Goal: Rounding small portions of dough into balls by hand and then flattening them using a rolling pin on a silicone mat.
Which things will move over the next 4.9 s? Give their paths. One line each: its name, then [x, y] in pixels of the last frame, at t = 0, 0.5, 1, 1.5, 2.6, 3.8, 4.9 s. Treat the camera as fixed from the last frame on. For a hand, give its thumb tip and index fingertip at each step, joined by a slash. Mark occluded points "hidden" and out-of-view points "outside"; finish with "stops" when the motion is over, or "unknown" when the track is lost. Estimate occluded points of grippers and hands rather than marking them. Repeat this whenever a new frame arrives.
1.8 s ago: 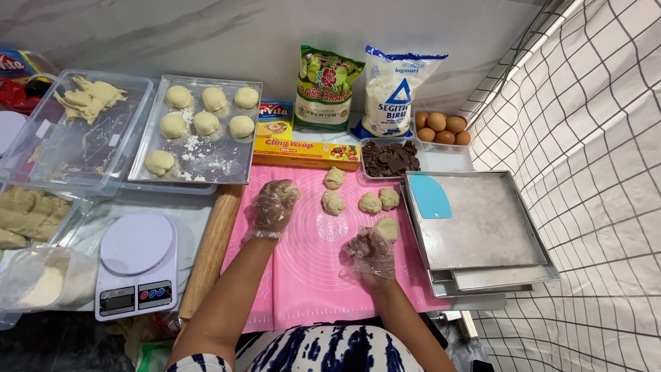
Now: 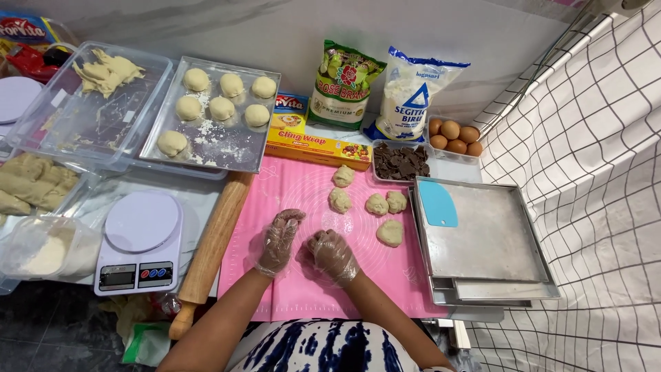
small dough ball: hidden [343, 238] [335, 249] [340, 254] [331, 244] [386, 247] [391, 247]
left hand: [274, 227]/[282, 212] [292, 234]/[296, 225] [290, 237]/[296, 226] [294, 233]/[297, 225] [288, 233]/[291, 225] [295, 222]/[299, 214] [292, 226]/[296, 215]
right hand: [305, 257]/[311, 260] [350, 247]/[345, 246] [327, 251]/[334, 226] [341, 249]/[342, 260] [329, 253]/[332, 226] [402, 222]/[387, 249] [410, 225]/[393, 237]

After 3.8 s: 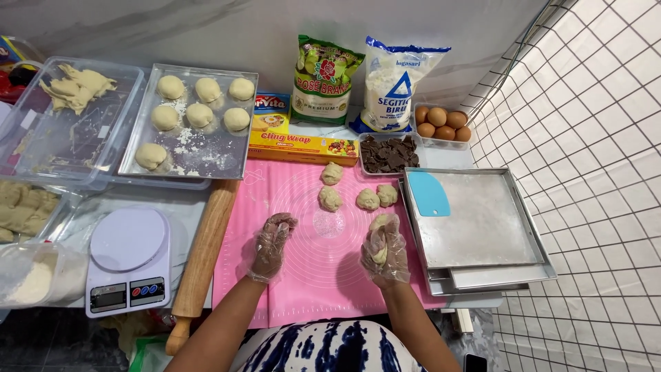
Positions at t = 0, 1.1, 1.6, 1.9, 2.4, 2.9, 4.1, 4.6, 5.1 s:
small dough ball: [379, 244] [384, 244] [362, 210] [352, 206] [350, 207] [354, 207] [351, 220] [357, 227] [364, 230]
left hand: [285, 227]/[289, 218] [284, 230]/[286, 219] [343, 263]/[335, 239] [345, 251]/[338, 237] [331, 242]/[323, 222] [350, 276]/[357, 266] [244, 218]/[255, 218] [264, 221]/[265, 218] [274, 216]/[271, 212]
right hand: [393, 218]/[381, 246] [402, 221]/[385, 234] [350, 223]/[352, 206] [367, 211]/[368, 193] [379, 217]/[365, 190] [398, 225]/[375, 187] [363, 219]/[358, 194] [361, 220]/[351, 200] [378, 210]/[366, 232]

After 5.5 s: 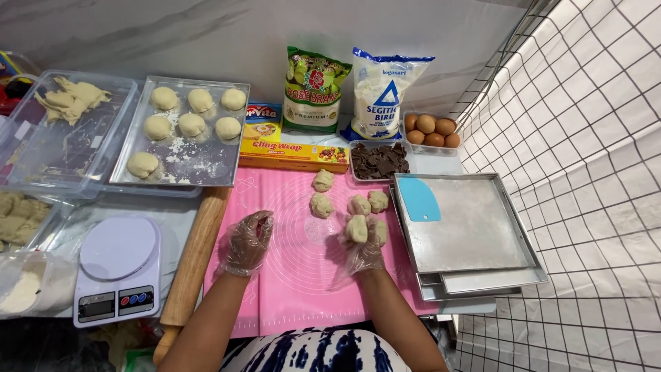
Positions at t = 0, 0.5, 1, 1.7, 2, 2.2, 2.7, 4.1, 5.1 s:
small dough ball: [357, 228] [361, 237] [336, 216] [356, 245] [344, 232] [337, 225] [350, 245] [338, 226] [331, 232]
left hand: [265, 224]/[262, 221] [258, 235]/[261, 233] [269, 220]/[267, 218] [263, 228]/[263, 226] [235, 230]/[243, 233] [264, 225]/[265, 222] [235, 234]/[244, 235] [238, 233]/[249, 232] [351, 287]/[360, 278]
right hand: [365, 221]/[359, 209] [377, 216]/[361, 236] [337, 224]/[336, 218] [373, 218]/[357, 238] [368, 220]/[341, 230] [350, 221]/[342, 210] [363, 223]/[336, 216] [341, 239]/[341, 204] [380, 225]/[339, 202]

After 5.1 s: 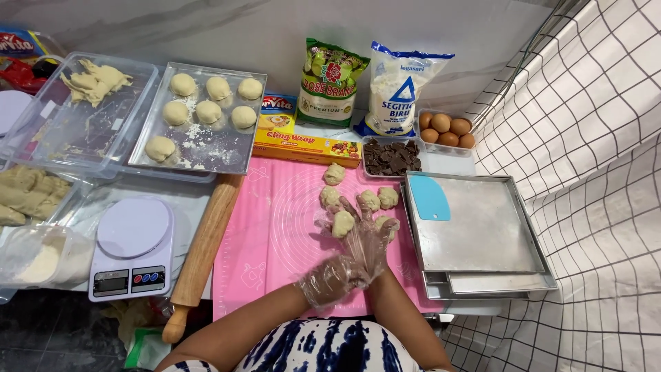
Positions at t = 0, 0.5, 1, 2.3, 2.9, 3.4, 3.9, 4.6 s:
small dough ball: [343, 223] [350, 222] [332, 234] hidden [317, 244] hidden hidden hidden
left hand: [359, 280]/[368, 271] [339, 268]/[345, 271] [283, 226]/[280, 216] stops
right hand: [392, 219]/[352, 194] [367, 219]/[357, 199] [348, 225]/[340, 208] [297, 234]/[301, 213] [306, 229]/[314, 203] [301, 275]/[305, 246] [296, 244]/[304, 215] [325, 284]/[326, 271]

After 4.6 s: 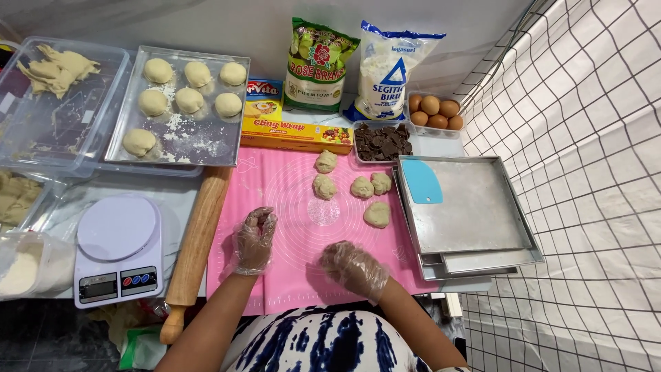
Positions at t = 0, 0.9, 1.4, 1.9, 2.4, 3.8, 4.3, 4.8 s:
small dough ball: hidden hidden hidden [318, 235] hidden [307, 233] stops
wooden rolling pin: [199, 234] [199, 234] [199, 234] [199, 234] [199, 234] [197, 232] [196, 238] [229, 243]
left hand: [272, 218]/[270, 210] [272, 217]/[271, 210] [267, 221]/[271, 212] [273, 216]/[271, 209] [271, 216]/[270, 209] [226, 236]/[192, 211] [211, 251]/[203, 227] [235, 269]/[221, 235]
right hand: [321, 273]/[322, 260] [285, 253]/[286, 221] [329, 255]/[311, 239] [316, 202]/[321, 182] [278, 270]/[279, 234] [322, 234]/[312, 224] [302, 268]/[298, 250] [309, 223]/[306, 216]

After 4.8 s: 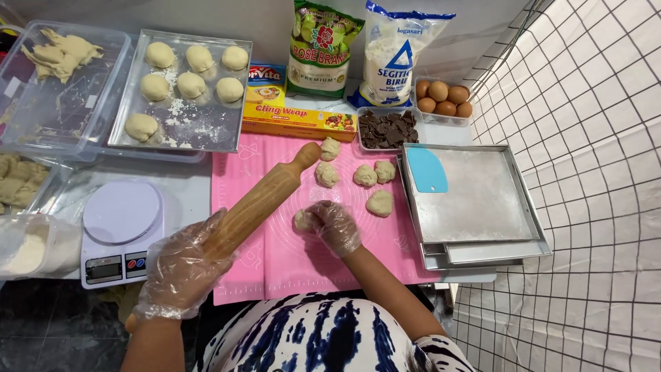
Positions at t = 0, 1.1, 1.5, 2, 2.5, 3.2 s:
wooden rolling pin: [231, 229] [298, 211] [296, 215] [294, 230] [293, 247] [295, 224]
left hand: [237, 254]/[225, 221] [302, 232]/[301, 202] [292, 231]/[287, 203] [311, 262]/[307, 208] [309, 280]/[310, 240] [302, 221]/[300, 189]
right hand: [313, 211]/[310, 205] [326, 220]/[321, 202] [325, 226]/[325, 202] [323, 245]/[326, 220] [336, 262]/[334, 250] [323, 235]/[328, 209]

